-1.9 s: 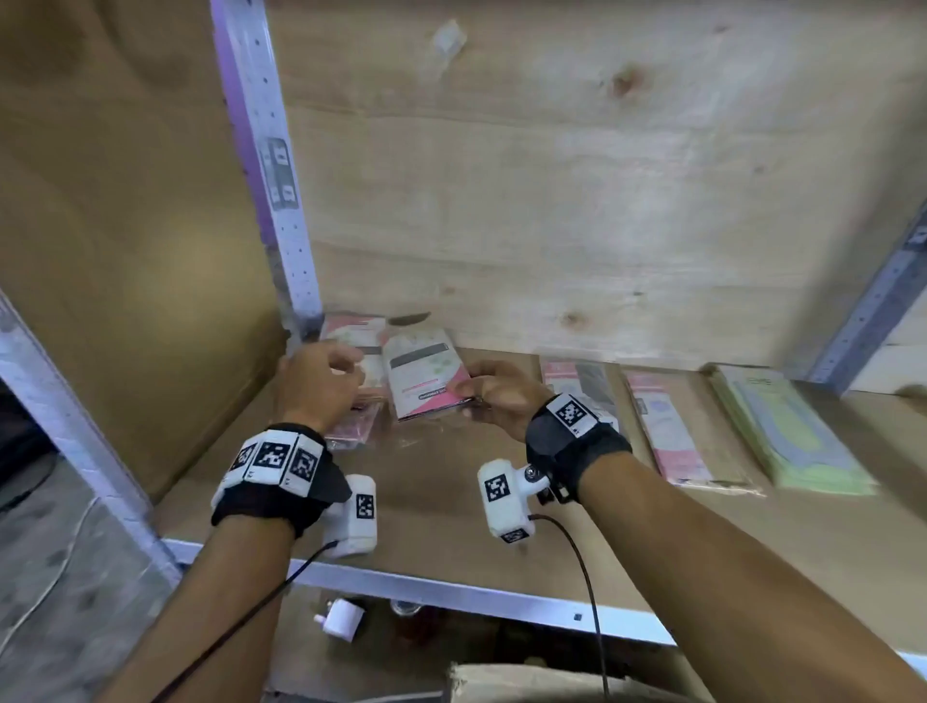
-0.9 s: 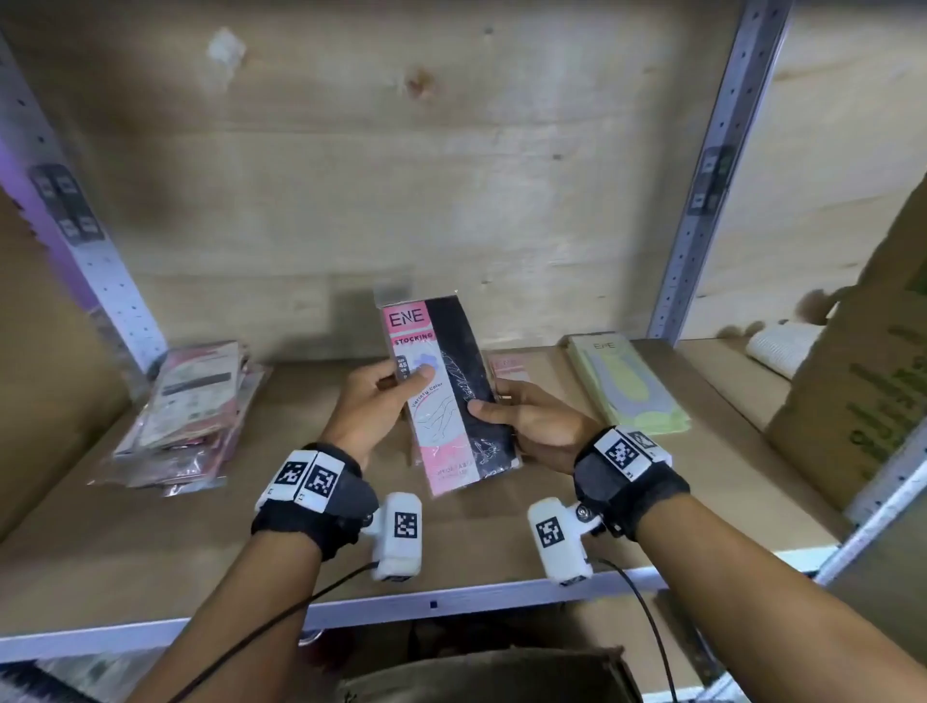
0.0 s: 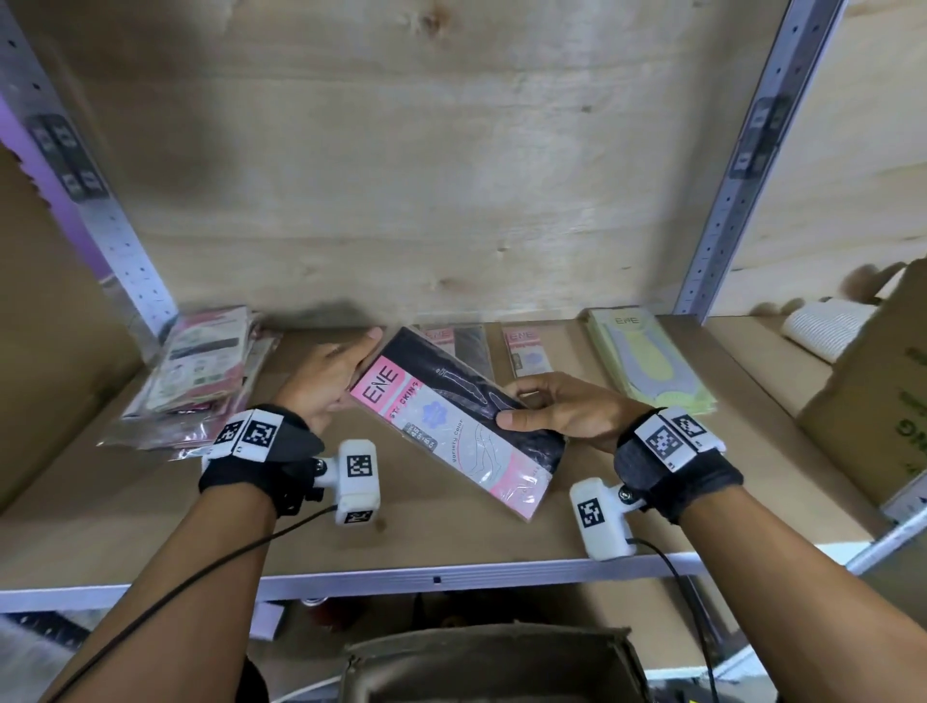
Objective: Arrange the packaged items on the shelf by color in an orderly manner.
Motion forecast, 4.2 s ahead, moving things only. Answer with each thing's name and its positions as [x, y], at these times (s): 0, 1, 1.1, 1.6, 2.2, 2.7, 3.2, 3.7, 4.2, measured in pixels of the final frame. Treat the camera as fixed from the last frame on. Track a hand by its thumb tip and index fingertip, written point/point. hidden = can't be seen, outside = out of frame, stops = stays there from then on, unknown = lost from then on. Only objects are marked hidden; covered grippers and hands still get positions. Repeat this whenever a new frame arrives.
black stocking packet with pink label: [456, 420] [452, 351] [448, 352] [450, 370] [454, 369] [453, 372] [441, 367] stops
beige stocking packet with pink label: [200, 357] [200, 357] [200, 357] [200, 357] [200, 357] [200, 357] [200, 357] [187, 356] [221, 366]
left hand: [379, 328]/[378, 375] [442, 402]/[437, 395] [435, 401]/[431, 395] [432, 411]/[425, 400] [431, 412]/[425, 394] [418, 374]/[411, 386] [229, 341]/[238, 344] [142, 391]/[158, 383] [189, 407]/[201, 410]
right hand: [493, 418]/[489, 413] [476, 380]/[478, 369] [469, 377]/[485, 366] [473, 380]/[493, 361] [479, 387]/[495, 379] [483, 375]/[501, 354] [388, 359]/[383, 358] [247, 361]/[244, 357] [273, 375]/[275, 380]

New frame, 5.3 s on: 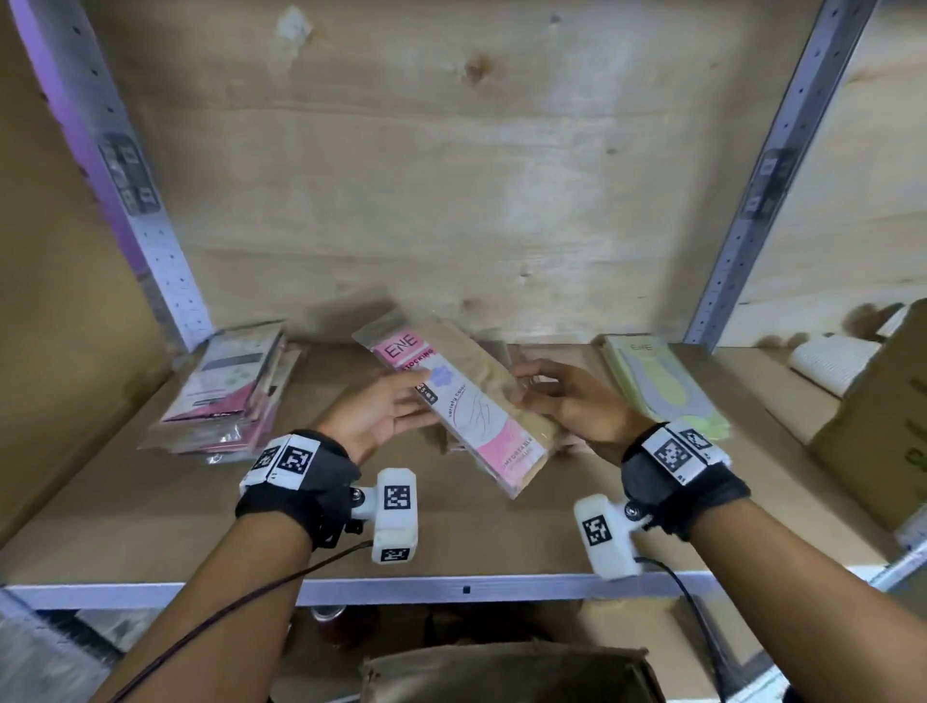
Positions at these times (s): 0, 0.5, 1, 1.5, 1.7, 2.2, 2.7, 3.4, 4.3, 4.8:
beige stocking packet with pink label: [461, 400] [489, 434] [489, 434] [508, 399] [517, 373] [554, 345] [579, 385] [579, 390] [567, 384] [567, 384]
left hand: [430, 375]/[435, 372] [408, 342]/[411, 373] [411, 349]/[415, 388] [401, 329]/[433, 373] [504, 394]/[501, 409] [546, 388]/[532, 381] [577, 413]/[543, 385] [546, 403]/[531, 384] [259, 342]/[261, 356] [195, 406]/[184, 419]
right hand: [506, 393]/[504, 380] [535, 429]/[521, 403] [544, 432]/[534, 421] [561, 409]/[554, 402] [553, 388]/[550, 379] [575, 390]/[583, 370] [617, 416]/[626, 400] [613, 425]/[620, 407] [455, 389]/[451, 387] [274, 394]/[271, 389]

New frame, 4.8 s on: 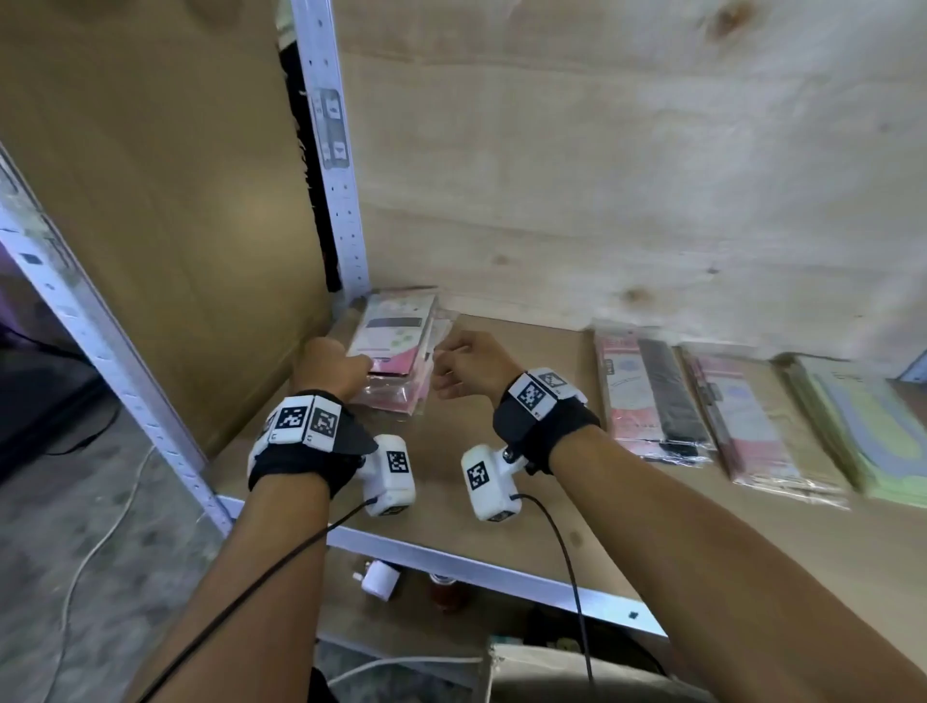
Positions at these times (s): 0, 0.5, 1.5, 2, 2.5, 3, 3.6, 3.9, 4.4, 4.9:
black stocking packet with pink label: [392, 330] [427, 340] [673, 369] [664, 429] [675, 484] [674, 473] [707, 365] [684, 347] [660, 377] [659, 387]
left hand: [369, 363]/[355, 372] [381, 367]/[387, 373] [644, 349]/[628, 365] [604, 329]/[588, 329] [582, 347]/[565, 393] [576, 394]/[582, 419] [646, 365]/[642, 395] [655, 398]/[648, 380] [632, 413]/[618, 395] [640, 418]/[621, 397]
right hand: [442, 364]/[441, 359] [464, 378]/[476, 365] [699, 399]/[694, 401] [704, 453]/[679, 443] [739, 499]/[717, 485] [746, 491]/[723, 472] [757, 417]/[743, 397] [712, 395]/[710, 383] [682, 406]/[696, 396] [683, 412]/[702, 390]

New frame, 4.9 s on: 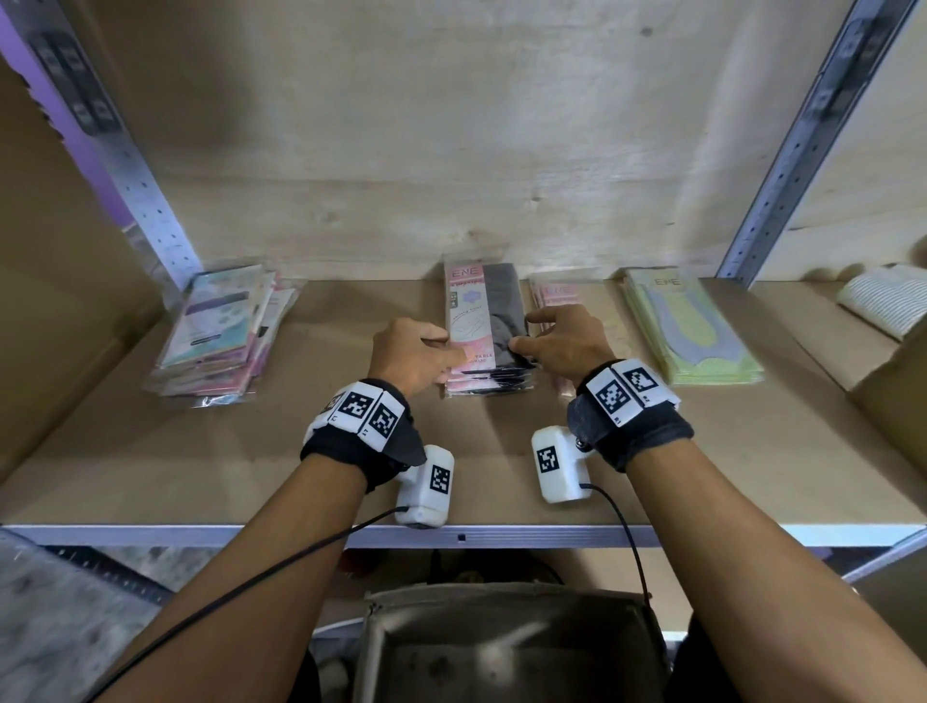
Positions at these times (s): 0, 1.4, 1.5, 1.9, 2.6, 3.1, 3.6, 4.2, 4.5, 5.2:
fishnet stocking packet with blue label: [216, 315] [202, 309] [199, 309] [208, 317] [366, 275] [489, 326] [511, 382] [495, 392] [483, 386] [388, 298]
left hand: [470, 353]/[455, 336] [178, 328]/[180, 343] [192, 333]/[184, 345] [172, 344]/[189, 341] [341, 273]/[334, 284] [456, 303]/[458, 317] [423, 285]/[421, 298] [404, 295]/[409, 345] [354, 283]/[379, 333] [367, 347]/[366, 337]
right hand: [509, 339]/[532, 316] [273, 324]/[260, 327] [251, 327]/[245, 327] [274, 343]/[271, 323] [459, 196]/[445, 228] [522, 354]/[515, 347] [565, 371]/[561, 380] [557, 392]/[542, 377] [542, 391]/[530, 375] [422, 328]/[436, 314]

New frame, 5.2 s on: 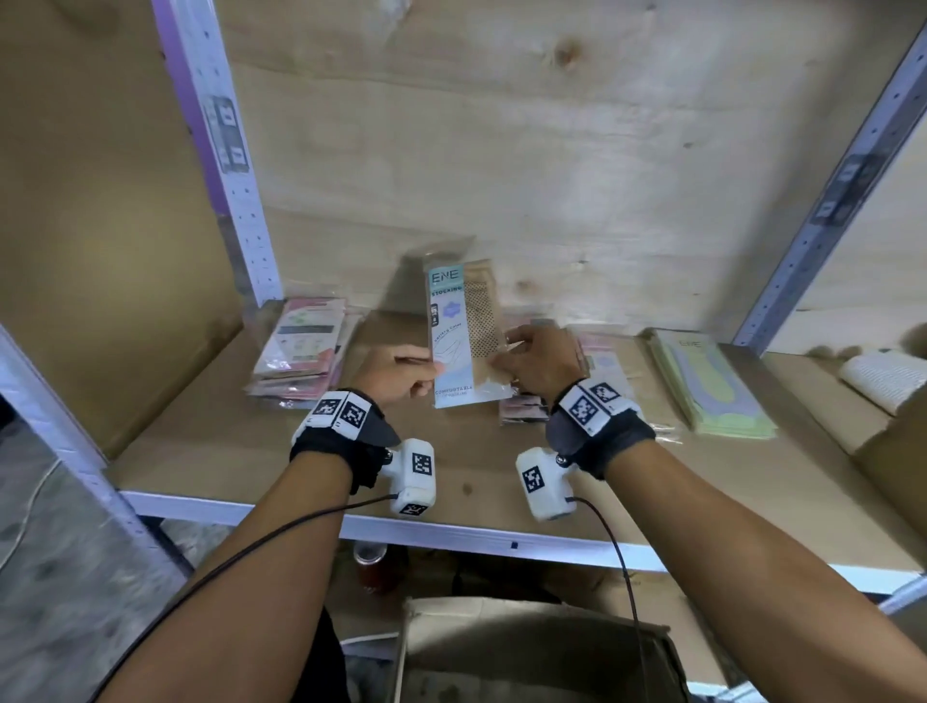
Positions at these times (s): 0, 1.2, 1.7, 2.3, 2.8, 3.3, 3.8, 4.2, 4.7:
fishnet stocking packet with blue label: [466, 332] [441, 365] [440, 390] stops
beige stocking packet with pink label: [301, 338] [301, 338] [302, 320] [292, 332] [328, 330] [405, 349] [472, 369] [479, 371] [490, 384]
left hand: [439, 371]/[437, 363] [408, 366]/[404, 376] [311, 327]/[296, 338] [296, 360]/[299, 364] [321, 312]/[329, 334] [378, 322]/[376, 319] [393, 315]/[391, 320] [382, 314]/[382, 335] [396, 308]/[374, 354]
right hand: [489, 360]/[499, 350] [459, 389]/[468, 370] [394, 356]/[403, 365] [336, 360]/[344, 371] [383, 330]/[395, 331] [464, 339]/[470, 324] [516, 373]/[507, 368] [528, 373]/[518, 364] [540, 385]/[523, 372]

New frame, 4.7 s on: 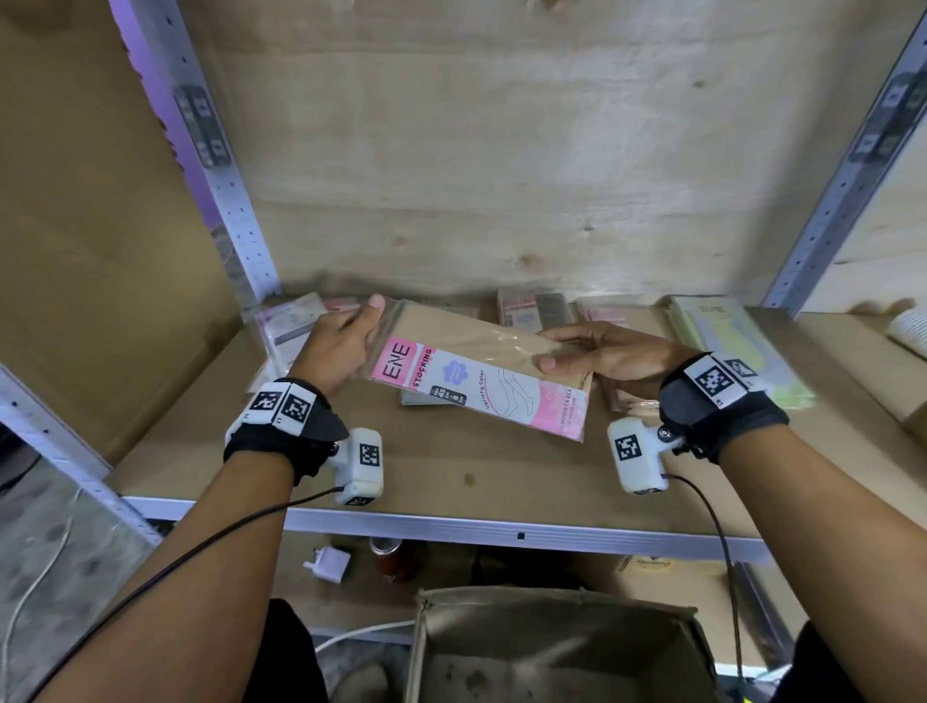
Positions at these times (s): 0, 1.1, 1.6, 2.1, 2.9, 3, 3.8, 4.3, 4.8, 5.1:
beige stocking packet with pink label: [481, 368] [498, 329] [445, 308] [438, 309] [628, 317] [638, 327] [639, 351] stops
white and purple packet: [291, 330] [291, 330] [291, 330] [291, 330] [291, 330] [291, 330] [291, 330] [291, 330] [315, 335] [313, 340]
left hand: [382, 294]/[365, 343] [335, 279]/[371, 313] [418, 347]/[420, 341] [415, 347]/[404, 333] [614, 347]/[592, 334] [627, 350]/[597, 334] [615, 342]/[595, 319] [537, 279]/[510, 281] [326, 327]/[327, 335] [297, 342]/[282, 340]
right hand: [537, 366]/[521, 352] [552, 336]/[551, 333] [460, 330]/[475, 322] [459, 345]/[461, 337] [659, 359]/[671, 348] [670, 363]/[680, 352] [677, 381]/[684, 366] [668, 324]/[667, 314] [456, 325]/[448, 324] [362, 351]/[365, 358]

